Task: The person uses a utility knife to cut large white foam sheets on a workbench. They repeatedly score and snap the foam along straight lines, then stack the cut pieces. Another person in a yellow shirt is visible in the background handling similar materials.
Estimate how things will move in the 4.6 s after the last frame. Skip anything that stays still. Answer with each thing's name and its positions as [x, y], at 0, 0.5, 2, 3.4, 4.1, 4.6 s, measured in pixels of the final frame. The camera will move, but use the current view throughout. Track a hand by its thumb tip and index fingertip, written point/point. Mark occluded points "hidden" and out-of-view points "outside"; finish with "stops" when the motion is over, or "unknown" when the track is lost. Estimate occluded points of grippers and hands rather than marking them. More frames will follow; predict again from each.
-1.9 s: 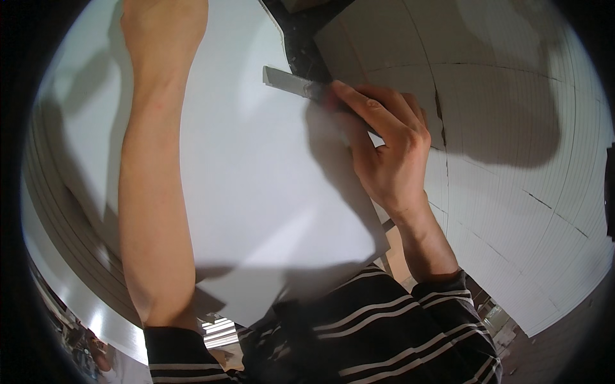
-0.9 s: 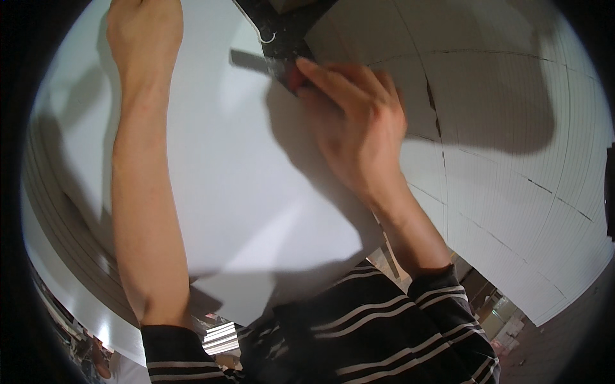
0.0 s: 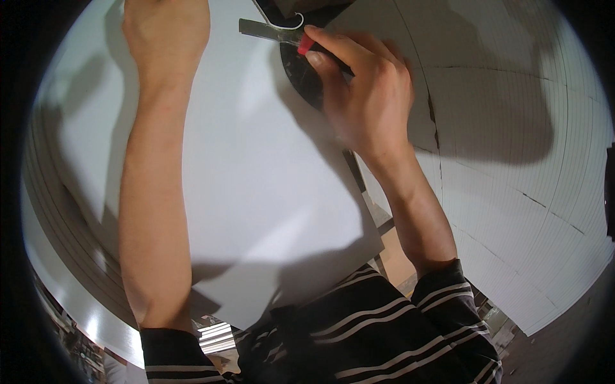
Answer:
red and black utility knife: [304, 43] outside hidden outside outside outside
right hand: [315, 58]/[312, 39] [278, 5]/outside [282, 21]/[294, 21] outside outside [239, 7]/outside

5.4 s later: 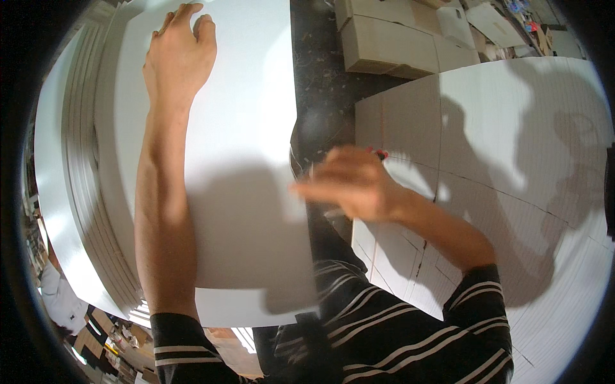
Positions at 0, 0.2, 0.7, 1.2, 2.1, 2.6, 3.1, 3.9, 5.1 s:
red and black utility knife: [341, 173] [310, 115] [328, 191] [333, 208] [312, 200] [330, 330] [334, 297] [222, 281] [160, 185]
white notched sheet: [213, 120] [213, 120] [213, 120] [213, 120] [213, 120] [213, 120] [222, 161] [84, 188] [81, 156]
left hand: [199, 20]/[193, 5] [196, 22]/[190, 7] [191, 19]/[188, 9] [191, 11]/[186, 5] [216, 12]/outside [231, 13]/outside [286, 309]/[287, 282] [110, 360]/[103, 349] [76, 236]/[77, 225]
right hand: [314, 189]/[289, 184] [301, 125]/[282, 106] [304, 198]/[273, 201] [304, 221]/[279, 218] [303, 207]/[284, 199] [309, 335]/[294, 336] [343, 283]/[337, 277] [196, 283]/[192, 263] [138, 188]/[153, 158]

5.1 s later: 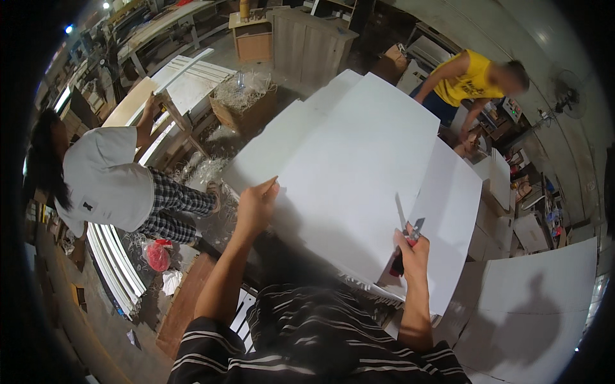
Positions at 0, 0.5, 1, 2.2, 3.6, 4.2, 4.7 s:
red and black utility knife: [407, 242] [422, 278] [390, 314] [385, 316] [459, 330] [438, 332] [410, 352]
white notched sheet: [354, 165] [364, 166] [364, 156] stops
white notched sheet: [261, 152] [287, 162] [292, 165] [294, 155] [447, 231] [450, 254] [438, 250]
left hand: [278, 186]/[275, 179] [245, 172]/[237, 167] [244, 173]/[238, 176] [261, 158]/[250, 163] [381, 217]/[373, 226] [424, 282]/[433, 265] [424, 334]/[428, 326]
right hand: [396, 232]/[402, 225] [418, 267]/[415, 265] [403, 297]/[396, 298] [403, 300]/[398, 304] [458, 321]/[458, 313] [443, 321]/[441, 319] [423, 343]/[416, 339]

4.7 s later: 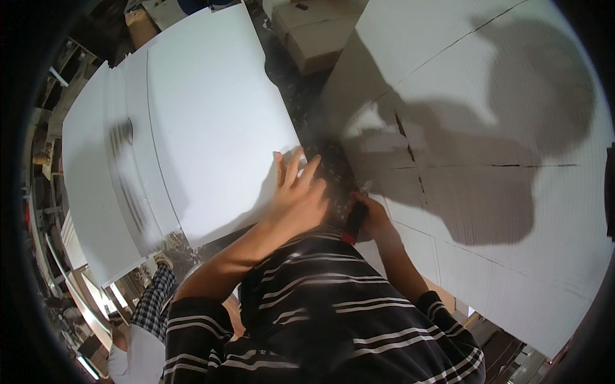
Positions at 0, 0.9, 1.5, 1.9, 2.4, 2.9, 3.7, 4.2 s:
red and black utility knife: [357, 213] [352, 220] [340, 201] [341, 201] [346, 198] [356, 214] [301, 206] [314, 210]
white notched sheet: [216, 125] [230, 149] stops
left hand: [324, 200]/[316, 190] [272, 62]/[269, 52] [259, 63]/[267, 50] [261, 69]/[272, 56] [260, 72]/[274, 58] [254, 55]/[269, 42] [259, 44]/[266, 35] [259, 42]/[260, 33]
right hand: [360, 192]/[350, 193] [370, 228]/[357, 211] [344, 209]/[344, 200] [345, 210]/[339, 197] [347, 208]/[345, 195] [352, 217]/[355, 207] [304, 194]/[289, 194] [302, 218]/[301, 200]

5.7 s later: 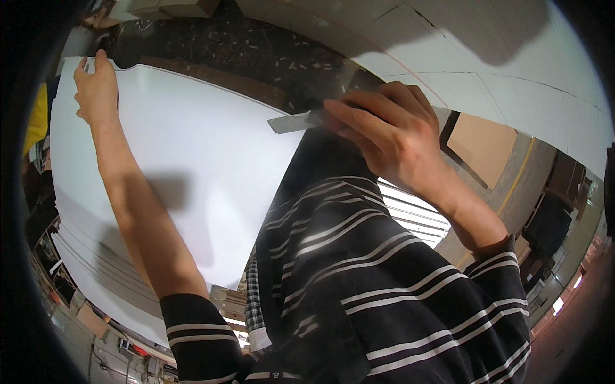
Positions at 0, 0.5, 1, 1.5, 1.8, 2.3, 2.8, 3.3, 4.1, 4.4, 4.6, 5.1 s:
red and black utility knife: [329, 115] [289, 92] [231, 62] [187, 49] [168, 52] [143, 58] [124, 69] [119, 66] [94, 66] [83, 71] [75, 73] [66, 75]
left hand: [101, 50]/[84, 61] [100, 46]/[86, 54] [90, 52]/[83, 59] [71, 79]/[68, 78] [67, 88]/[62, 95] [55, 112]/[52, 117] [50, 120]/[46, 123] [50, 122]/[45, 126] [62, 117]/[54, 130] [71, 112]/[55, 129] [77, 107]/[57, 125] [83, 99]/[60, 116]
right hand: [348, 125]/[334, 104] [309, 100]/[291, 80] [256, 70]/[236, 53] [202, 51]/[187, 43] [185, 50]/[164, 43] [148, 54]/[142, 48] [130, 65]/[126, 58] [128, 56]/[126, 52] [99, 57]/[103, 57] [87, 69]/[89, 66] [78, 71]/[82, 68] [69, 73]/[71, 71]

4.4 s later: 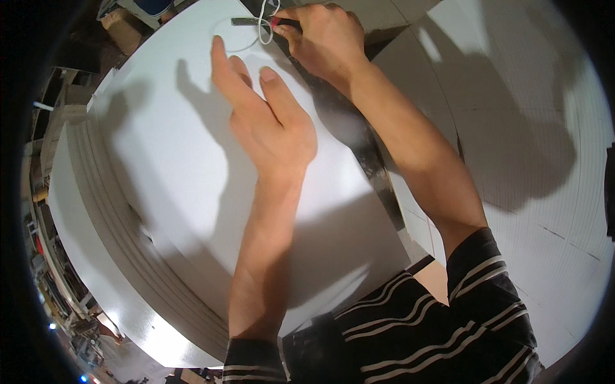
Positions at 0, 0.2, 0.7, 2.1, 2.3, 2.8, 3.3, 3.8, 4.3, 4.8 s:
red and black utility knife: [276, 21] [262, 6] outside [345, 50] outside outside outside [317, 37] [271, 38] [248, 39]
left hand: [268, 73]/[218, 43] [275, 75]/[224, 43] [288, 79]/[238, 43] [269, 103]/[236, 81] [237, 81]/[211, 67] [242, 89]/[219, 66] [242, 88]/[217, 66] [234, 91]/[214, 69] [161, 114]/[164, 106] [160, 114]/[162, 109]
right hand: [282, 28]/[282, 24] [269, 10]/[270, 10] outside [332, 47]/[322, 54] [303, 4]/[294, 3] outside outside [312, 43]/[319, 42] [253, 38]/[238, 25] [248, 40]/[217, 37]

